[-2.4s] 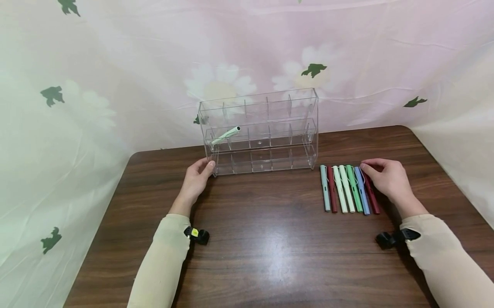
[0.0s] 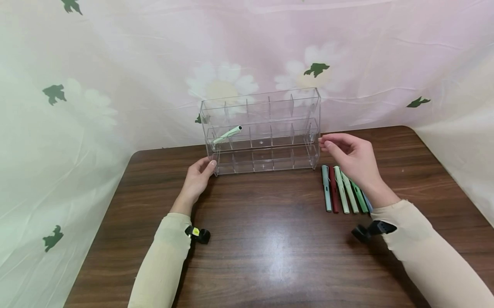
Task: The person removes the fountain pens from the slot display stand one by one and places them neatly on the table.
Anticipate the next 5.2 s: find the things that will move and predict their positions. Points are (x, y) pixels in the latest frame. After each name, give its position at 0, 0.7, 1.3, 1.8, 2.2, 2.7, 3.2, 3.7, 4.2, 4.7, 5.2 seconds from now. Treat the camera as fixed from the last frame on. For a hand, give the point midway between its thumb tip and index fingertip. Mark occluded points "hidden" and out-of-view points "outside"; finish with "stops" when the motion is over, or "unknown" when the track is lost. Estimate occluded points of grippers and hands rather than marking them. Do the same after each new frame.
pale mint green fountain pen: (228, 134) (228, 134) (228, 134) (228, 134) (228, 134) (228, 134) (228, 135) (230, 132) (238, 127) (251, 121) (271, 125)
right hand: (329, 141) (303, 133) (279, 132) (262, 129) (251, 127) (242, 127) (241, 128) (243, 126) (252, 120) (270, 113) (290, 114)

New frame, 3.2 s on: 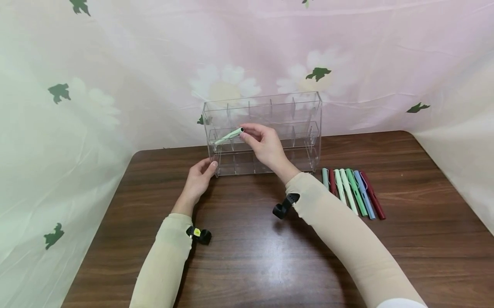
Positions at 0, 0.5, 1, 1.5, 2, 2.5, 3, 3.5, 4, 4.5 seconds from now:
pale mint green fountain pen: (230, 136) (232, 134) (240, 128) (253, 123) (273, 127) (290, 133) (312, 141) (333, 147) (352, 158) (371, 168)
right hand: (243, 130) (245, 127) (254, 122) (272, 115) (292, 117) (310, 120) (331, 124) (350, 127) (372, 133) (385, 141)

